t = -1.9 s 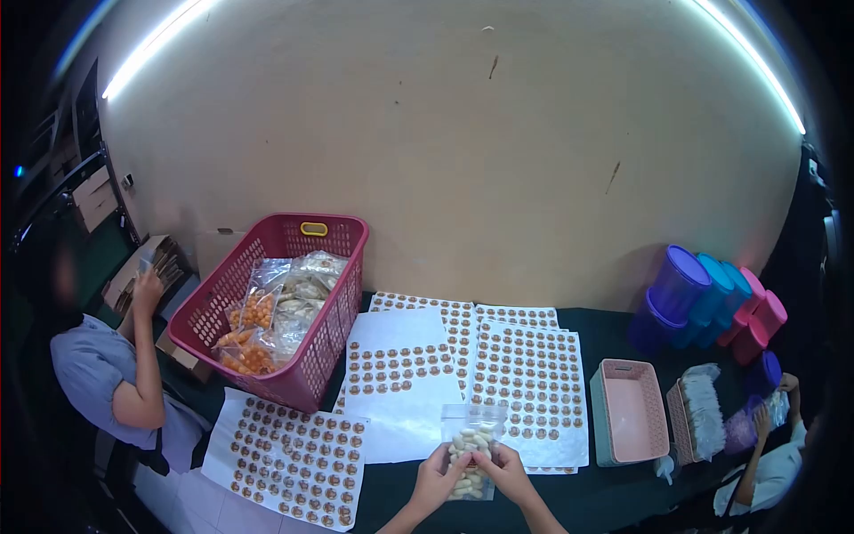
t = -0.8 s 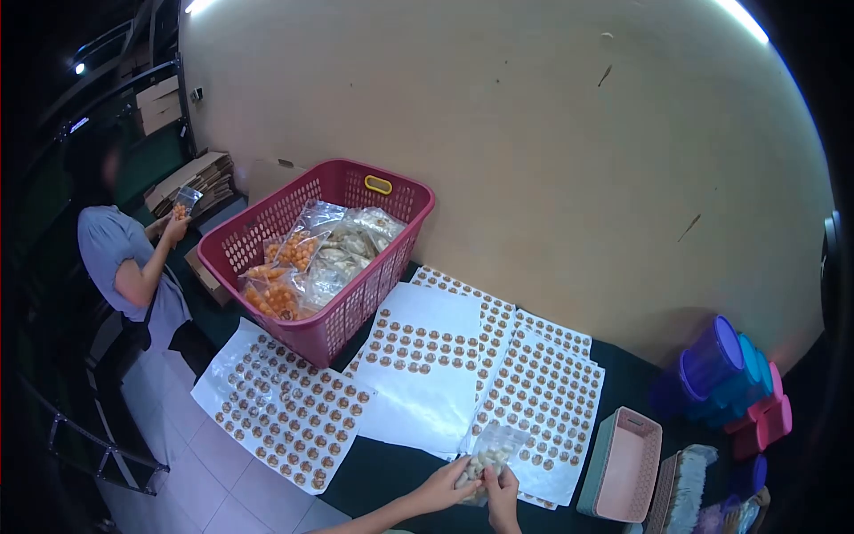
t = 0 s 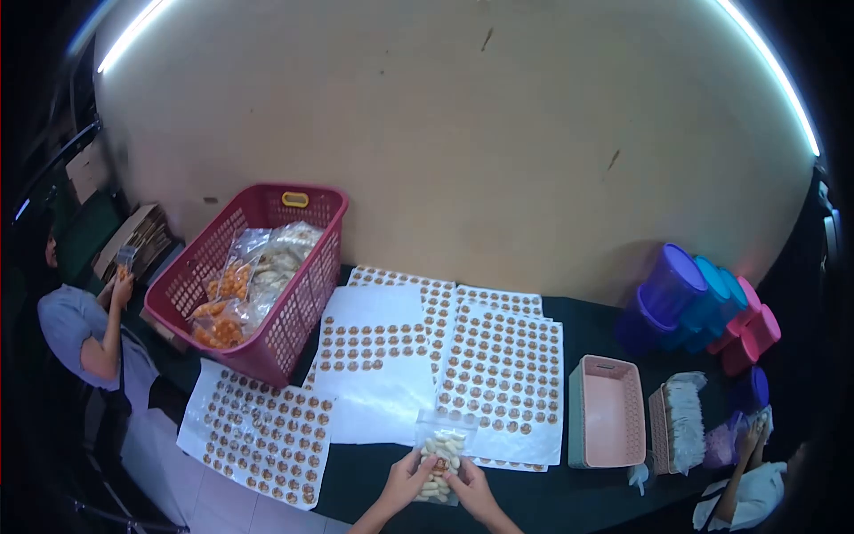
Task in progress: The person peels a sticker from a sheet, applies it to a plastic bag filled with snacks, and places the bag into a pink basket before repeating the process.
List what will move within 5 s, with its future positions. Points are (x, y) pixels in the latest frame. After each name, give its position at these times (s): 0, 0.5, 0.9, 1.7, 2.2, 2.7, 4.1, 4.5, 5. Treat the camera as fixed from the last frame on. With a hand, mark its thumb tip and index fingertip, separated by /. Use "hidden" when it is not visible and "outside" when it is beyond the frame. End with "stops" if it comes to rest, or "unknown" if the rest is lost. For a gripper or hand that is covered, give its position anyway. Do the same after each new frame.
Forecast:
clear zip bag of white snacks: (440, 458) (444, 472) (402, 459) (347, 466) (306, 449) (307, 433) (274, 408) (333, 441) (323, 447)
left hand: (432, 459)/(436, 454) (441, 492)/(440, 475) (389, 466)/(397, 463) (325, 459)/(331, 456) (275, 430)/(278, 434) (270, 414)/(272, 411) (220, 390)/(224, 395) (281, 422)/(287, 428) (275, 408)/(279, 417)
right hand: (444, 476)/(445, 462) (452, 475)/(454, 471) (398, 469)/(405, 461) (345, 493)/(368, 473) (296, 470)/(307, 472) (295, 468)/(306, 469) (236, 440)/(245, 441) (319, 457)/(315, 466) (306, 473)/(294, 473)

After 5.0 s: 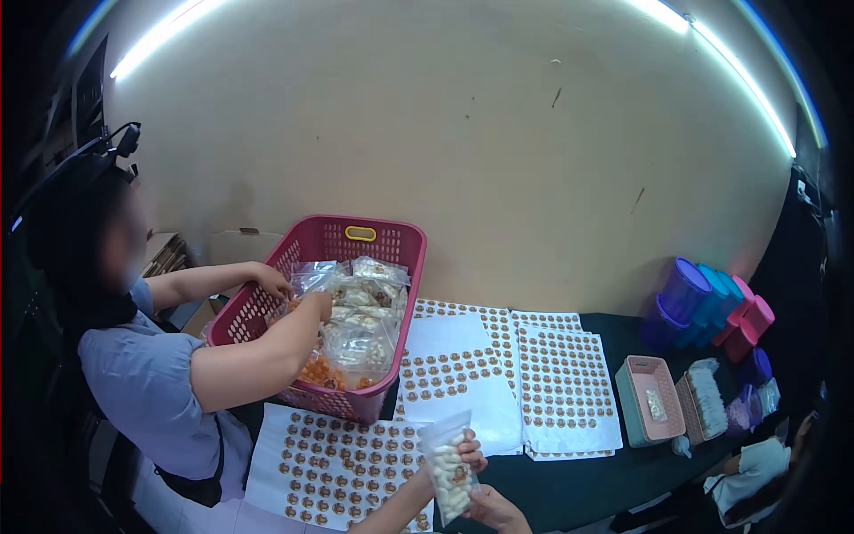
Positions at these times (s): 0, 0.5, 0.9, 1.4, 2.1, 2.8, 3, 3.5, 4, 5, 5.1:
clear zip bag of white snacks: (450, 469) (485, 428) (364, 286) (383, 274) stops
clear zip bag of white snacks: (655, 405) (655, 405) (655, 405) (655, 405) (655, 405) (645, 405) (649, 398) (545, 441) (519, 472) (618, 430) (618, 433)
round orange sticker: hidden hidden hidden hidden hidden hidden hidden (617, 412) (588, 423) (626, 436) (626, 438)
left hand: (447, 433)/(459, 440) (457, 449)/(470, 458) (343, 307)/(357, 323) (388, 317)/(369, 296) (519, 487)/(511, 474) (513, 486)/(506, 476) (514, 484)/(507, 474) (549, 442)/(543, 438) (513, 472)/(510, 467) (619, 436)/(607, 433) (620, 439)/(608, 435)
right hand: (474, 488)/(453, 495) (481, 460)/(477, 463) (521, 473)/(516, 471) (571, 478)/(566, 479) (649, 428)/(646, 436) (647, 415)/(648, 413) (651, 419)/(652, 413) (595, 438)/(594, 434) (586, 426)/(592, 422) (631, 432)/(630, 423) (631, 436)/(630, 426)

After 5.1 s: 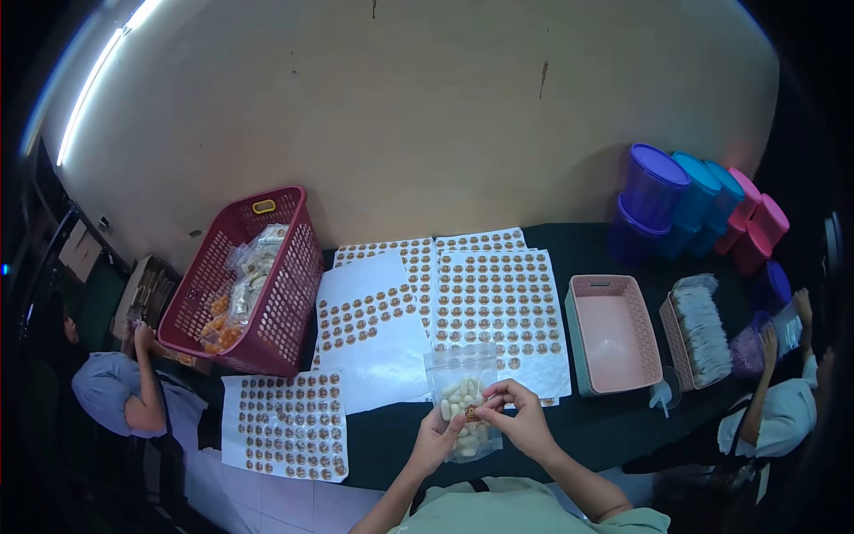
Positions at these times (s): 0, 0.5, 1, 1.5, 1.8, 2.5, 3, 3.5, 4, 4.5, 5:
clear zip bag of white snacks: (464, 403) (468, 417) (426, 402) (406, 391) (410, 390) (412, 399) (453, 402) (469, 405) (477, 428) (456, 423) (436, 434)
round orange sticker: (472, 414) (474, 426) (429, 409) (407, 394) (407, 399) (415, 414) (460, 413) (470, 413) (472, 434) (456, 434) (437, 442)
left hand: (462, 413)/(466, 401) (465, 428)/(469, 414) (423, 416)/(426, 401) (398, 393)/(407, 387) (397, 396)/(404, 388) (404, 421)/(405, 396) (451, 421)/(449, 407) (463, 418)/(461, 410) (470, 433)/(471, 422) (451, 437)/(453, 425) (431, 442)/(436, 433)
right hand: (479, 412)/(486, 396) (485, 411)/(503, 394) (430, 420)/(445, 399) (408, 404)/(421, 392) (410, 399)/(414, 390) (417, 406)/(420, 399) (464, 428)/(465, 414) (475, 422)/(481, 420) (476, 427)/(473, 427) (458, 433)/(462, 424) (439, 447)/(438, 429)

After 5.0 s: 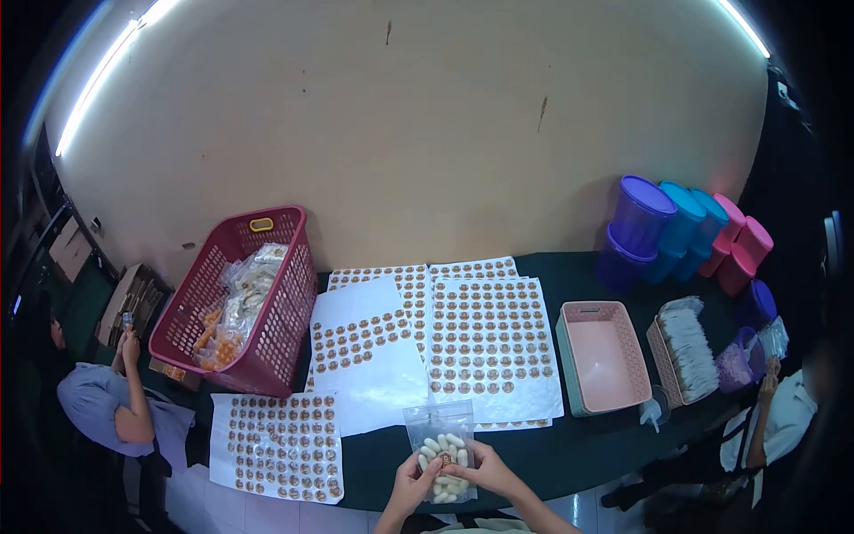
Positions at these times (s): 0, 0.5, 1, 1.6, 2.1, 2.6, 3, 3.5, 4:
clear zip bag of white snacks: (443, 453) (426, 447) (455, 438) (478, 442) (460, 448) (432, 441) (418, 428) (419, 433) (428, 457)
round orange sticker: (444, 461) (426, 454) (456, 446) (476, 448) hidden hidden hidden hidden hidden
left hand: (438, 461)/(440, 453) (420, 450)/(422, 446) (451, 453)/(446, 435) (455, 410)/(464, 409) (459, 426)/(460, 426) (425, 413)/(425, 416) (396, 399)/(399, 405) (395, 403)/(392, 406) (415, 437)/(415, 430)
right hand: (447, 464)/(444, 448) (427, 457)/(427, 443) (461, 451)/(459, 441) (474, 449)/(474, 436) (475, 431)/(480, 430) (444, 426)/(450, 426) (437, 434)/(444, 435) (442, 447)/(445, 447) (414, 452)/(420, 426)

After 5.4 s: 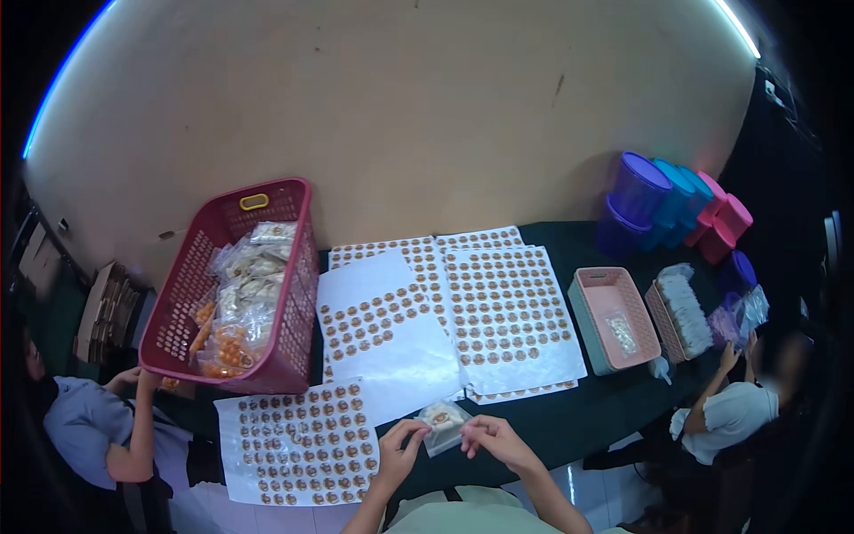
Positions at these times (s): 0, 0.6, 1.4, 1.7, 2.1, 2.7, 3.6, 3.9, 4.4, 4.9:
clear zip bag of white snacks: (442, 427) (397, 439) (283, 434) (339, 442) (365, 445) (253, 275) stops
clear zip bag of white snacks: (621, 331) (621, 331) (621, 331) (621, 331) (621, 331) (621, 331) (621, 331) (621, 331) (617, 326) (523, 391)
round orange sticker: (442, 419) hidden hidden (302, 459) (321, 453) hidden hidden hidden hidden hidden
left hand: (427, 433)/(426, 429) (363, 447)/(365, 442) (187, 426)/(206, 434) (243, 414)/(252, 431) (265, 437)/(273, 426) (284, 462)/(285, 453) (453, 434)/(450, 424) (458, 431)/(454, 423) (452, 430)/(448, 425) (526, 412)/(509, 395)
right hand: (471, 425)/(464, 428) (394, 452)/(401, 434) (359, 463)/(360, 460) (343, 479)/(333, 473) (348, 434)/(341, 427) (343, 391)/(336, 390) (584, 371)/(578, 385) (624, 351)/(625, 347) (623, 343)/(626, 337) (547, 422)/(540, 397)

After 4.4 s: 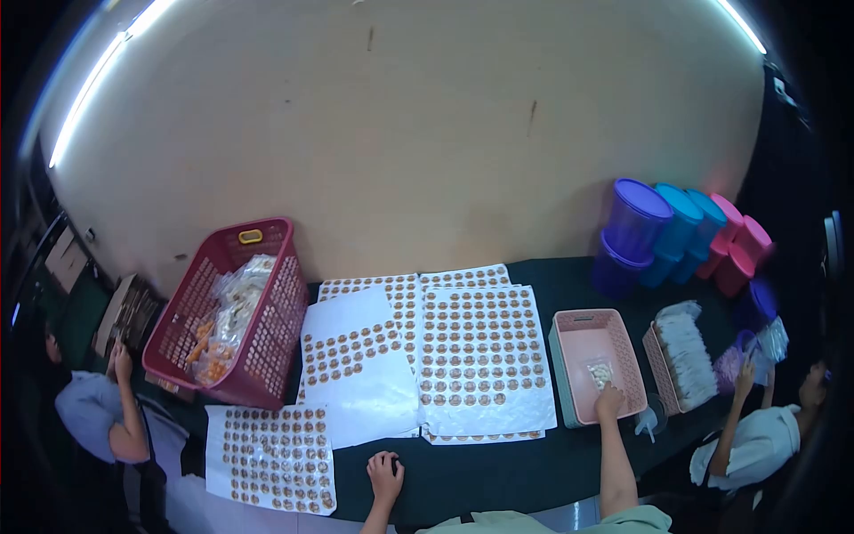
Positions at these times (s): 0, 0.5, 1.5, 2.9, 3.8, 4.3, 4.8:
clear zip bag of white snacks: (600, 374) (450, 441) (415, 457) (382, 455) (433, 424) (432, 434) (437, 434)
round orange sticker: (499, 398) (499, 398) (499, 398) (499, 397) (451, 436) (444, 445) (448, 445)
left hand: (399, 465)/(395, 459) (447, 462)/(442, 441) (396, 454)/(429, 449) (379, 455)/(387, 448) (439, 444)/(435, 427) (445, 458)/(438, 439) (443, 451)/(441, 434)
right hand: (605, 393)/(609, 387) (464, 477)/(464, 450) (432, 475)/(438, 479) (498, 405)/(503, 395) (457, 430)/(461, 422) (452, 440)/(460, 432) (453, 441)/(464, 429)

